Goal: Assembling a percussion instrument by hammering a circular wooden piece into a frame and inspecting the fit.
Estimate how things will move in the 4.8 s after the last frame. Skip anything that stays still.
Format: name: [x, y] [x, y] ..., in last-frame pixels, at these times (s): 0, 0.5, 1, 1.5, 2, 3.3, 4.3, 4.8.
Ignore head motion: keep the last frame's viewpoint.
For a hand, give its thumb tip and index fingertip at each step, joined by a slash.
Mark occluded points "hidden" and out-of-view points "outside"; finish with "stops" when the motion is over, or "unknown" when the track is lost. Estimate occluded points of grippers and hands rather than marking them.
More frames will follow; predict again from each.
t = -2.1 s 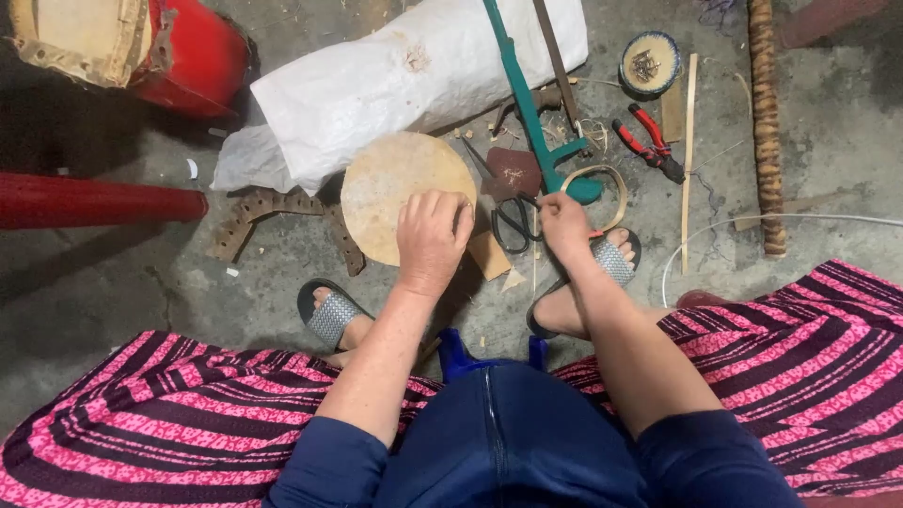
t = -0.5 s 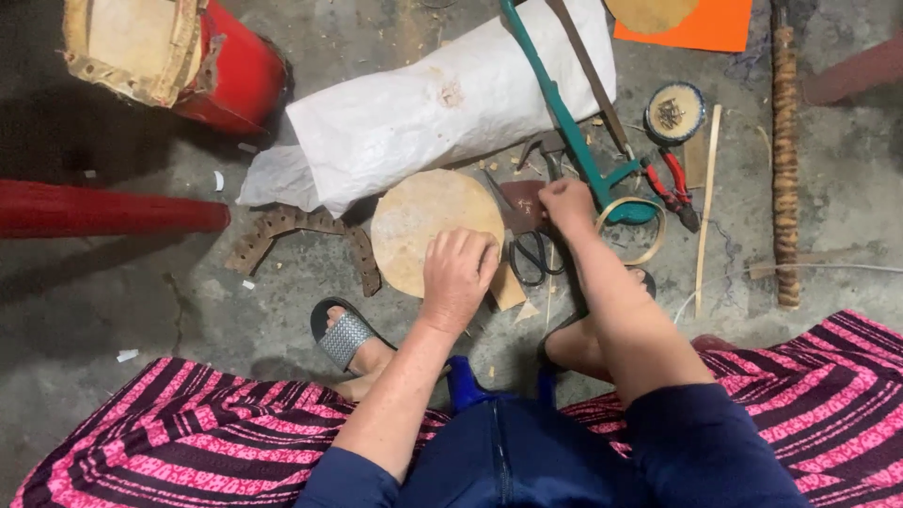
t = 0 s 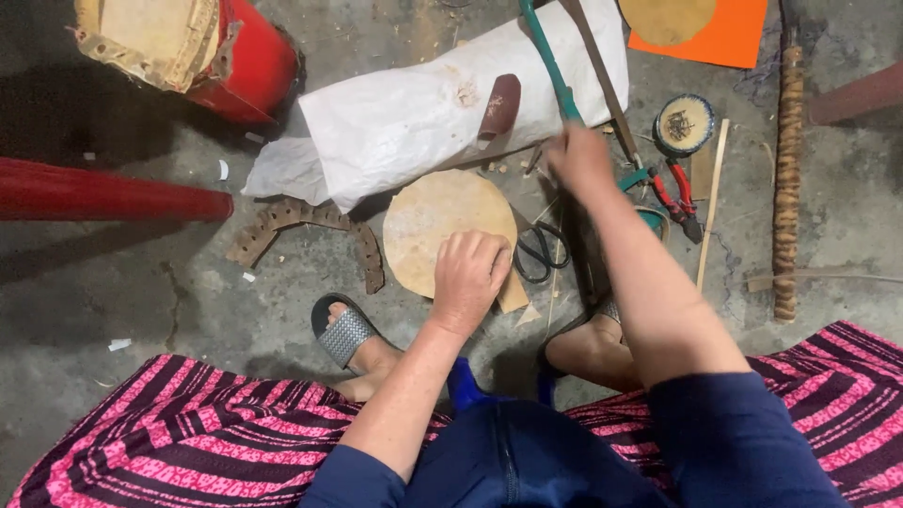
claw hammer: [578, 240] [572, 208] [589, 222] [567, 267] [567, 280] [570, 276] [560, 279] [561, 278]
reddish-brown sandpaper piece: [501, 107] [528, 195] stops
right hand: [549, 152]/[557, 149] [568, 222]/[585, 216] [573, 208]/[583, 220] [563, 285]/[584, 248] [562, 294]/[580, 257] [573, 286]/[593, 256] [570, 299]/[585, 258] [571, 296]/[584, 257]

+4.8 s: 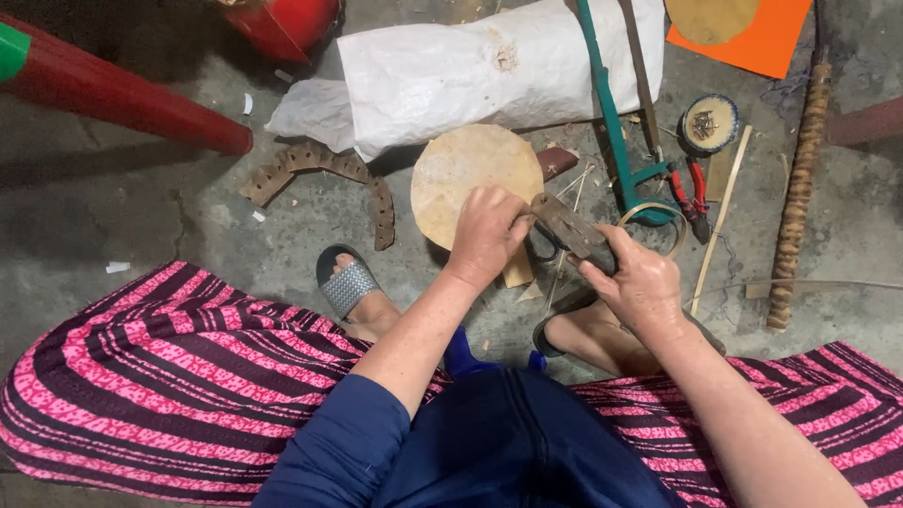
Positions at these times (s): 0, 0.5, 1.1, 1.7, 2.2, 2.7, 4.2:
left hand: [528, 219]/[524, 216] [527, 220]/[521, 219] [529, 215]/[523, 219] [528, 218]/[519, 218] [529, 215]/[523, 217] [525, 219]/[519, 217] [421, 180]/[414, 164]
right hand: [581, 267]/[599, 231] [578, 264]/[600, 231] [583, 262]/[605, 233] [578, 260]/[600, 234] [581, 263]/[606, 230] [573, 264]/[595, 237] [560, 211]/[578, 204]

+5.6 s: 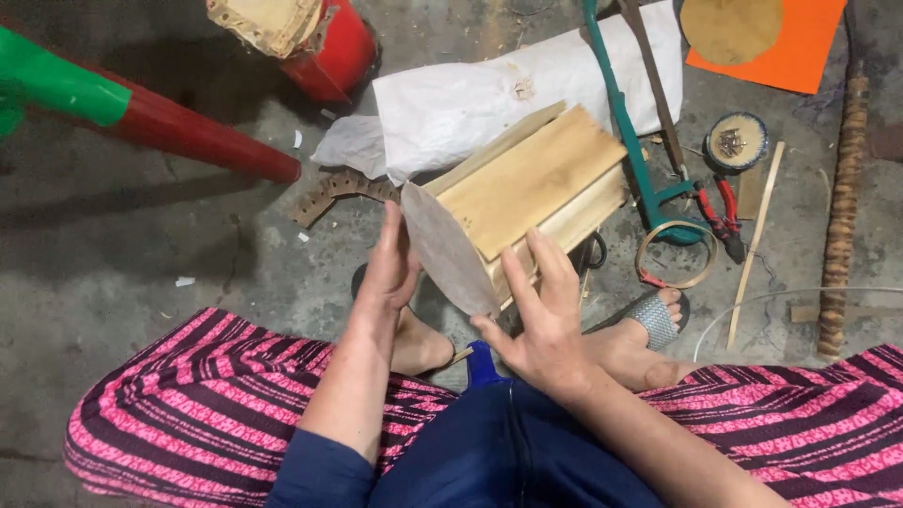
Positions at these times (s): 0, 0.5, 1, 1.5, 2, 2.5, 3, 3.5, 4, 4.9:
wooden drum body with round hide top: [508, 205] [511, 182] [479, 237] [497, 224] [486, 218] [474, 209] [467, 198] [469, 197] [465, 198] [459, 201]
left hand: [389, 201]/[427, 191] [372, 198]/[404, 181] [439, 191]/[440, 181] [525, 182]/[524, 165] [401, 219]/[399, 217] [442, 235]/[403, 191] [494, 249]/[458, 195] [491, 250]/[487, 188] [485, 245]/[475, 181] [481, 258]/[488, 208]
right hand: [471, 317]/[504, 252] [495, 329]/[531, 275] [524, 293]/[544, 252] [480, 294]/[488, 276] [571, 228]/[560, 217] [519, 226]/[519, 202] [538, 221]/[518, 214] [544, 218]/[530, 206] [521, 229]/[519, 199] [518, 232]/[514, 208]

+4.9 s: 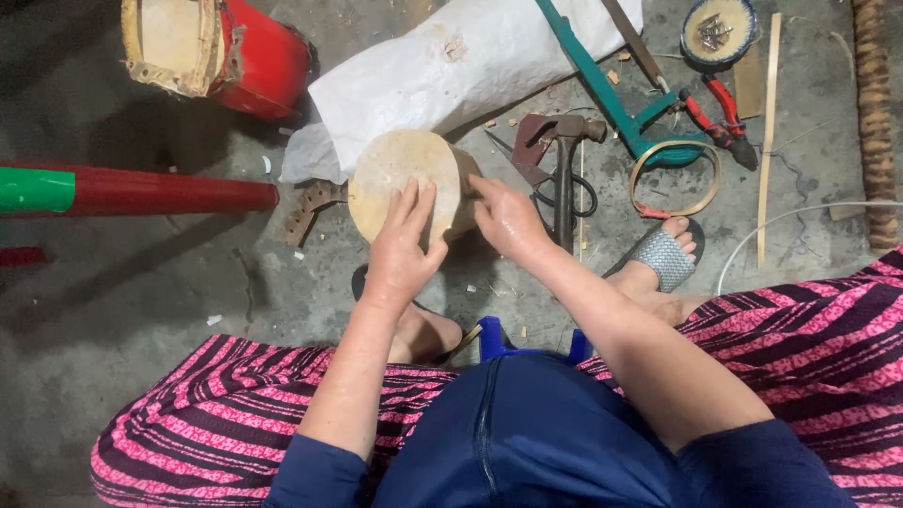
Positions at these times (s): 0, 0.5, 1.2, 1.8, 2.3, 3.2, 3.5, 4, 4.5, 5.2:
wooden drum body with round hide top: [411, 186] [408, 190] [412, 184] [416, 190] [418, 190] [416, 190] [419, 190] [429, 186] [429, 175] [422, 171]
left hand: [441, 239]/[434, 187] [446, 246]/[441, 192] [428, 227]/[403, 174] [465, 241]/[436, 183] [468, 243]/[454, 193] [466, 239]/[453, 191] [468, 242]/[449, 193] [399, 236]/[372, 206] [377, 221]/[358, 202] [391, 214]/[352, 192]
right hand: [479, 202]/[471, 178] [475, 196]/[472, 179] [452, 200]/[474, 178] [442, 219]/[479, 182] [443, 217]/[473, 178] [476, 218]/[477, 180] [479, 178]/[486, 158] [475, 165]/[478, 145] [481, 150]/[483, 144] [469, 143]/[472, 135]

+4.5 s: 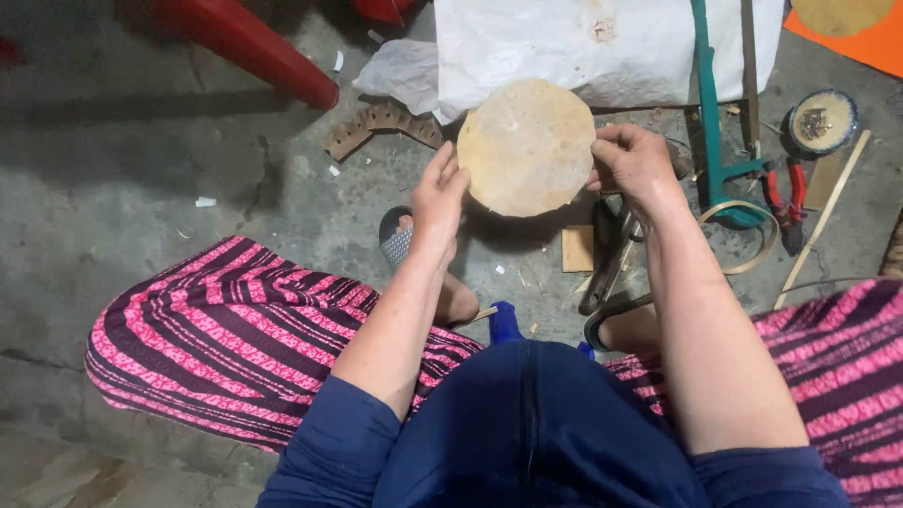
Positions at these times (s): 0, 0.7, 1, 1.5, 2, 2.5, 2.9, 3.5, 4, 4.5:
wooden drum body with round hide top: [526, 147] [527, 140] [494, 137] [469, 157] [522, 155] [522, 149] [522, 146] [507, 153] stops
left hand: [466, 174]/[445, 145] [489, 172]/[451, 132] [442, 149]/[434, 146] [408, 164]/[400, 157] [526, 206]/[502, 147] [543, 216]/[541, 145] [546, 209]/[528, 136] [540, 219]/[550, 170] [538, 221]/[550, 168] [547, 222]/[566, 178]
right hand: [595, 144]/[593, 138] [594, 133]/[591, 125] [559, 190]/[551, 193] [538, 207]/[538, 200] [579, 169]/[561, 167] [581, 179]/[563, 165] [567, 157]/[570, 167] [558, 178]/[565, 173] [583, 164]/[569, 156] [572, 161]/[572, 165]

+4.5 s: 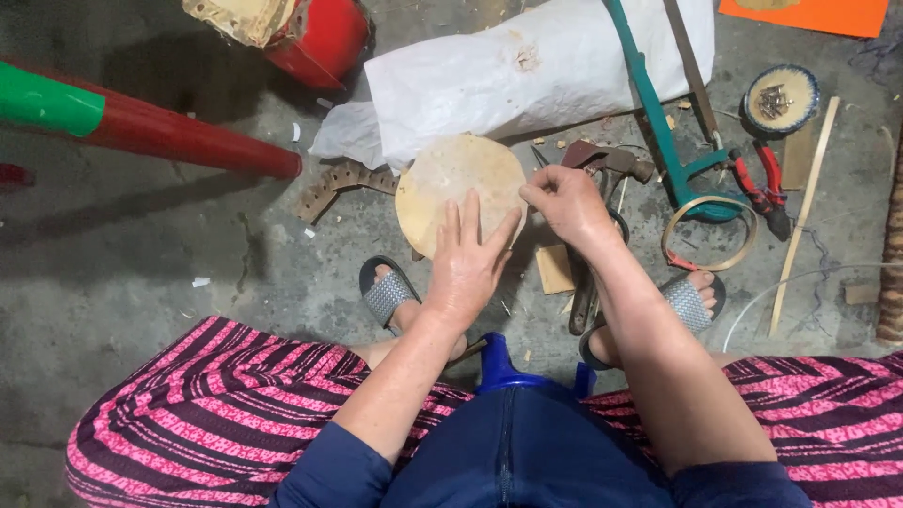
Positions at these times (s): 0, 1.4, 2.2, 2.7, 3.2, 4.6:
right hand: [525, 190]/[528, 193] [525, 201]/[527, 208] [356, 191]/[306, 140] unknown

